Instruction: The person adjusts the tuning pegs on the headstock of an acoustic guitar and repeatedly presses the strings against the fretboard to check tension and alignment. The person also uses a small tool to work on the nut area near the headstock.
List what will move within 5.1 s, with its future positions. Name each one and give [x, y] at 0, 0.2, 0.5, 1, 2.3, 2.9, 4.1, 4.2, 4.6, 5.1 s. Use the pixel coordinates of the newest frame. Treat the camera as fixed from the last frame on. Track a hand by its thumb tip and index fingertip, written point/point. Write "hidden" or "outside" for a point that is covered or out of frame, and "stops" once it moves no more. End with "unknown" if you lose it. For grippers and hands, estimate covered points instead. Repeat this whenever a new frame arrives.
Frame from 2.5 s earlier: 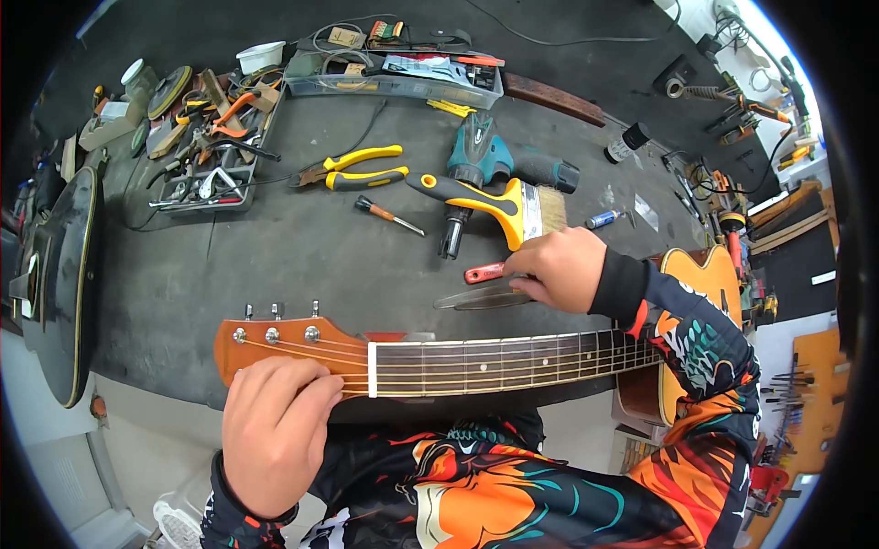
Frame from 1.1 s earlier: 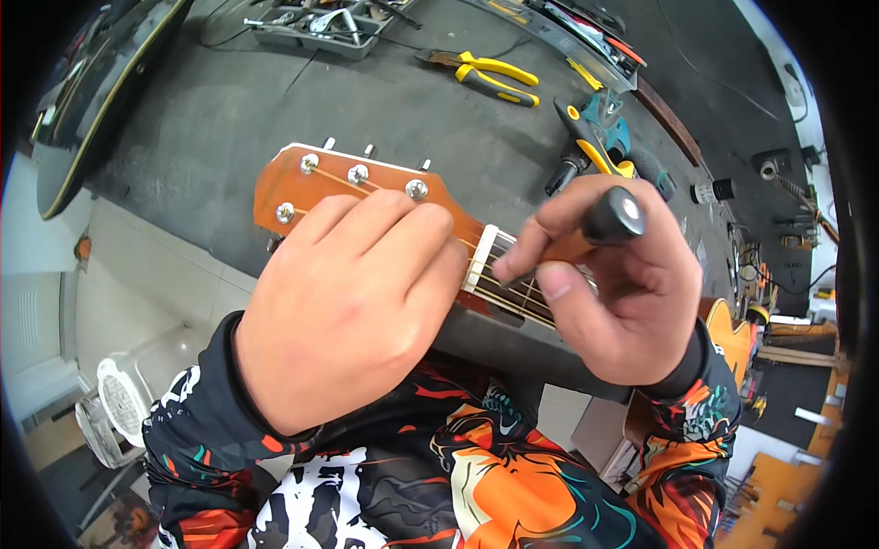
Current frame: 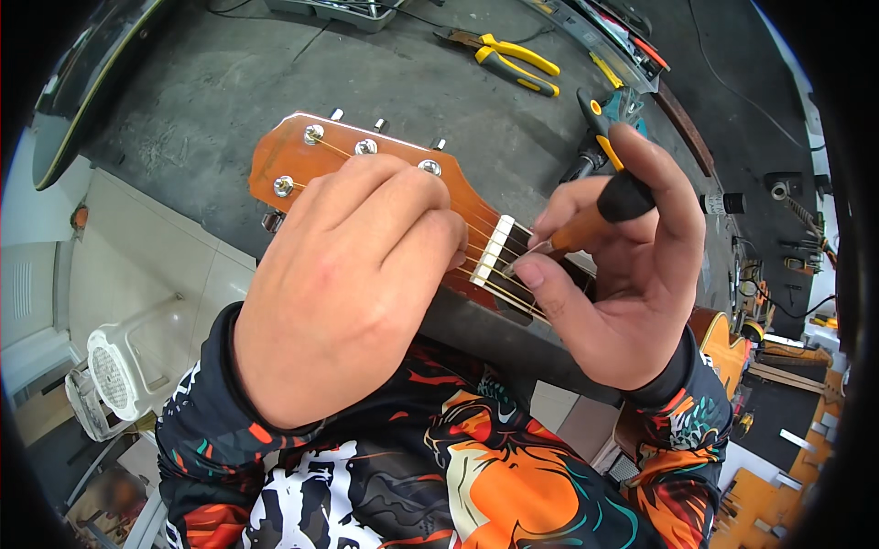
acoustic guitar with orange-brown headstock: [529, 295] [531, 292] [534, 290] [532, 287] [522, 279] [563, 293] [606, 324] [608, 330] [606, 360] [562, 363]
small screwdriver with orange handle and black cap: [580, 231] [582, 220] [586, 227] [582, 219] [585, 271] [664, 261] [543, 134] [500, 141] [501, 92] [501, 92]
thin file with blue handle: hidden hidden hidden hidden hidden hidden [594, 268] [594, 268] [581, 273] [582, 282]
left hand: [414, 265]/[435, 237] [431, 263]/[449, 236] [446, 280]/[457, 240] [429, 277]/[443, 238] [410, 258]/[430, 241] [464, 302]/[469, 259] [422, 319]/[442, 253] [427, 314]/[452, 256] [346, 285]/[248, 187] [201, 244]/[188, 143]
right hand: [533, 263]/[613, 103] [533, 252]/[617, 113] [540, 251]/[621, 120] [548, 235]/[604, 142] [529, 284]/[608, 205] [600, 260]/[734, 187] [560, 154]/[549, 121] [523, 156]/[525, 144] [624, 306]/[631, 287] [627, 303]/[628, 281]

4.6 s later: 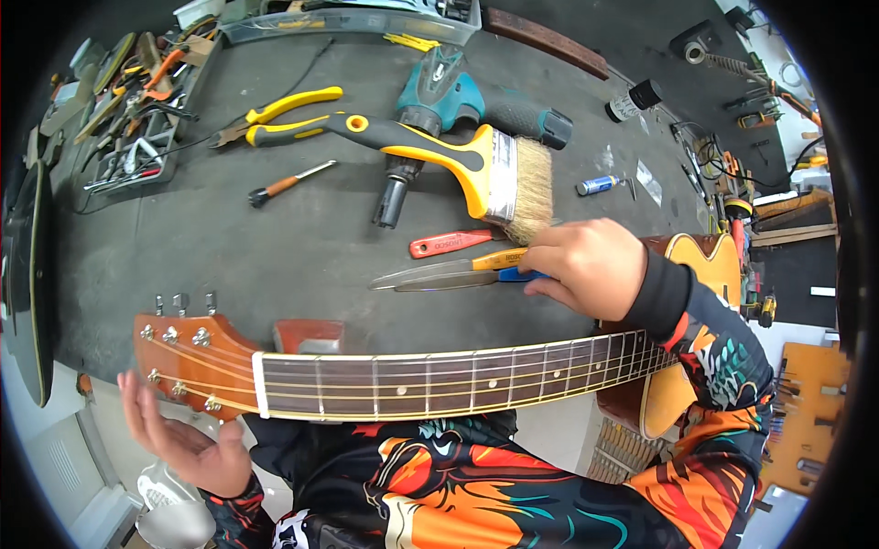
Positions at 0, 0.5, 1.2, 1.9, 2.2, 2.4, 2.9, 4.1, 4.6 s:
acoustic guitar with orange-brown headstock: [522, 376] [491, 382] [402, 376] [395, 375] [396, 375] [397, 375] [409, 372] [422, 360] [416, 353]
thin file with blue handle: [474, 280] [485, 285] [442, 365] [415, 385] [419, 383] [413, 385] [406, 379] [396, 378] [388, 366]
left hand: [223, 419]/[136, 386] [135, 429]/[105, 349] [158, 376]/[137, 315] [161, 372]/[138, 318] unknown
right hand: [539, 294]/[538, 270] [548, 284]/[535, 262] [551, 381]/[500, 378] [510, 382]/[446, 392] [515, 382]/[447, 392] [506, 380]/[435, 391] [523, 386]/[455, 392] [513, 381]/[435, 394] [510, 378]/[426, 395]

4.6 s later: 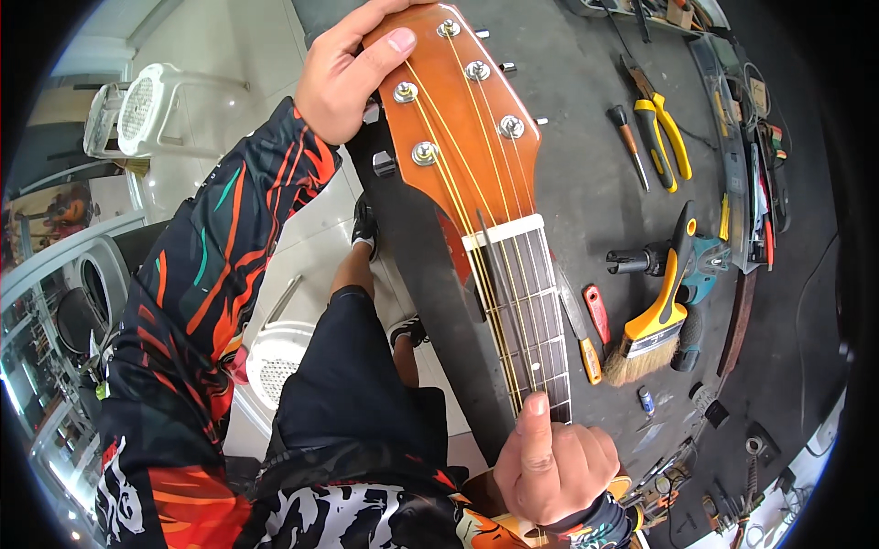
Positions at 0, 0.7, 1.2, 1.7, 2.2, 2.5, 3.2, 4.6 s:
acoustic guitar with orange-brown headstock: [529, 336] [527, 336] [529, 338] [544, 334] [554, 332] [555, 330] [554, 329] [535, 333]
thin file with blue handle: [511, 318] [506, 313] [509, 315] [533, 304] [552, 294] [550, 286] [549, 304] [513, 298]
left hand: [413, 32]/[436, 2] [407, 27]/[428, 0] [410, 27]/outside [418, 25]/outside [425, 20]/outside [428, 21]/outside [423, 23]/outside [408, 19]/outside
right hand: [538, 421]/[541, 383] [534, 420]/[541, 376] [549, 416]/[535, 378] [553, 411]/[548, 370] [557, 409]/[565, 366] [558, 397]/[564, 354] [557, 420]/[560, 382] [556, 414]/[536, 376]

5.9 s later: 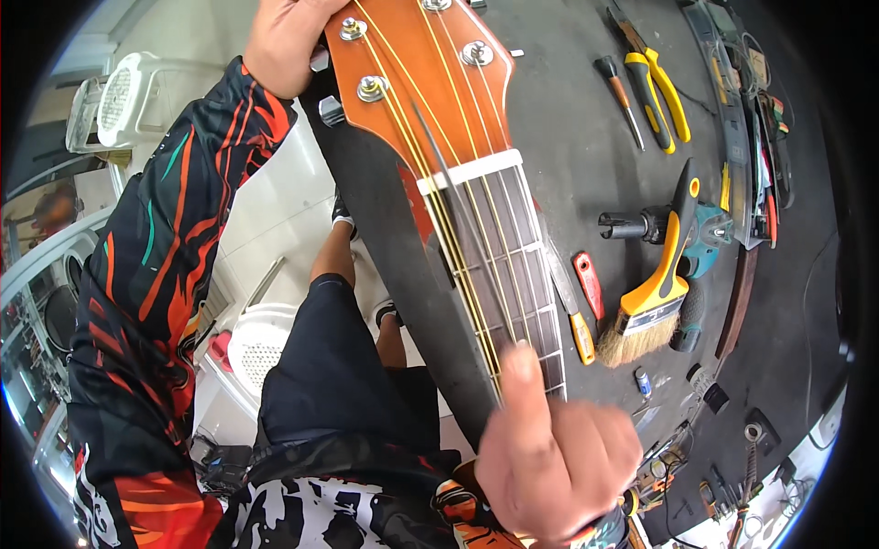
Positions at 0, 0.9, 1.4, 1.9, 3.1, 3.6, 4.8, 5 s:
acoustic guitar with orange-brown headstock: [508, 295] [505, 291] [512, 299] [512, 304] [494, 278] [494, 284] [487, 271] [503, 278]
thin file with blue handle: [481, 247] [469, 229] [491, 273] [498, 294] [466, 223] [466, 229] [459, 214] [483, 229]
right hand: [539, 389]/[503, 340] [539, 396]/[516, 339] [542, 403]/[506, 358] [537, 416]/[516, 369] [528, 372]/[510, 309] [532, 397]/[501, 338] [531, 380]/[516, 330] [532, 385]/[519, 325]

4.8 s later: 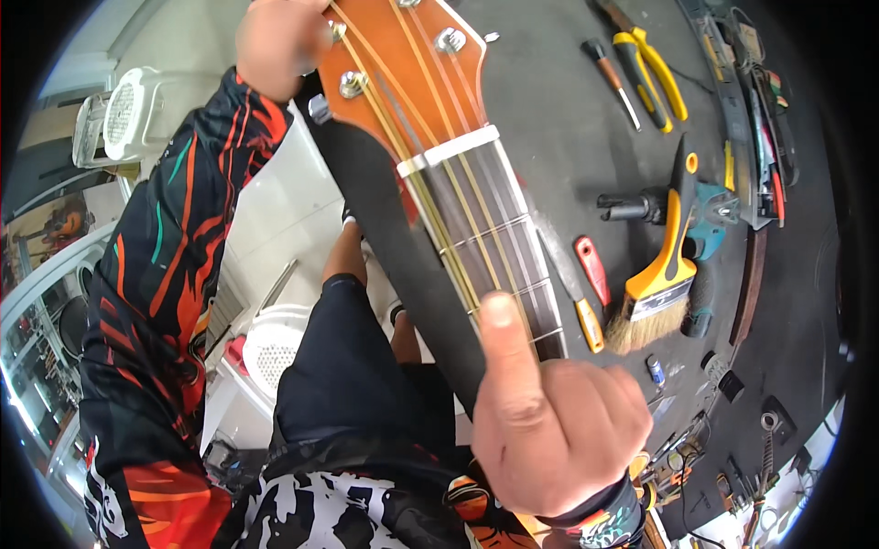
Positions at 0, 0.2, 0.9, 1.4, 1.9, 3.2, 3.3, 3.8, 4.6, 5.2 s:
acoustic guitar with orange-brown headstock: [489, 264] [502, 264] [494, 262] [510, 299] [517, 301] [500, 400] [481, 395] [503, 327] [534, 391] [575, 515]
thin file with blue handle: [450, 206] [475, 218] [454, 209] [470, 256] [641, 320] [609, 330] stops
left hand: outside outside outside outside outside [292, 308]/[292, 297] [280, 289]/[282, 278] [277, 108]/[285, 89] [357, 130]/[383, 69] [380, 189]/[442, 155]
right hand: [534, 367]/[510, 314] [536, 373]/[514, 310] [543, 388]/[517, 333] [540, 400]/[515, 342] [595, 446]/[623, 419] [575, 455]/[595, 439] [566, 461]/[587, 446] [510, 498]/[540, 495] [440, 420]/[468, 432] [456, 273]/[483, 262]

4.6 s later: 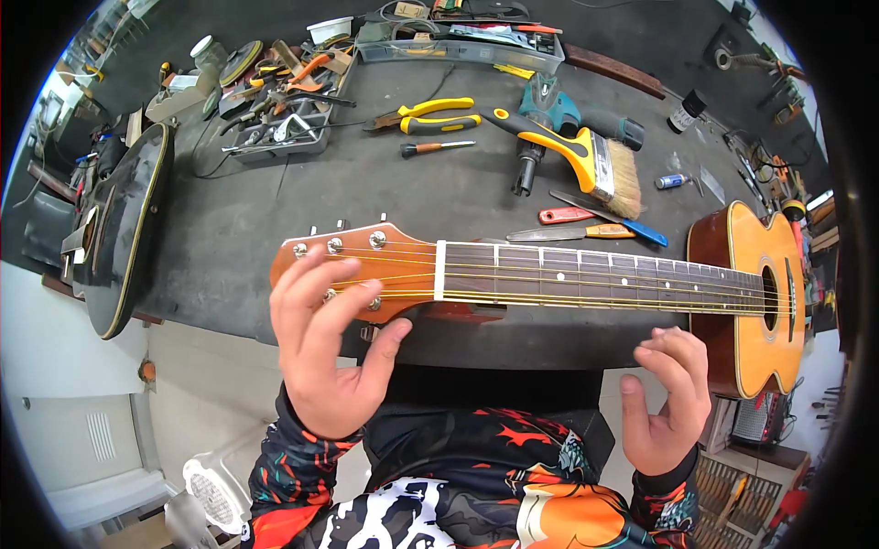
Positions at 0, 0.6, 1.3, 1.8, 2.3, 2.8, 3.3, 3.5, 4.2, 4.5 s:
acoustic guitar with orange-brown headstock: [597, 280] [717, 271] [717, 271] [717, 271] [717, 271] [717, 271] [717, 271] [717, 271] [569, 255] [575, 253]
left hand: [393, 323]/[370, 282] [435, 325]/[434, 275] [412, 286]/[422, 275] [416, 283]/[419, 271] [424, 292]/[423, 269] [414, 276]/[420, 251] [415, 274]/[421, 254] [398, 255]/[392, 236] [426, 289]/[476, 264] [437, 286]/[488, 264]
right hand: [624, 380]/[637, 355] [510, 309]/[503, 283] [517, 287]/[511, 278] [506, 300]/[494, 275] [507, 293]/[492, 257] [502, 274]/[490, 249] [505, 275]/[493, 257] [544, 277]/[532, 254] [594, 301]/[579, 275] [599, 293]/[582, 271]

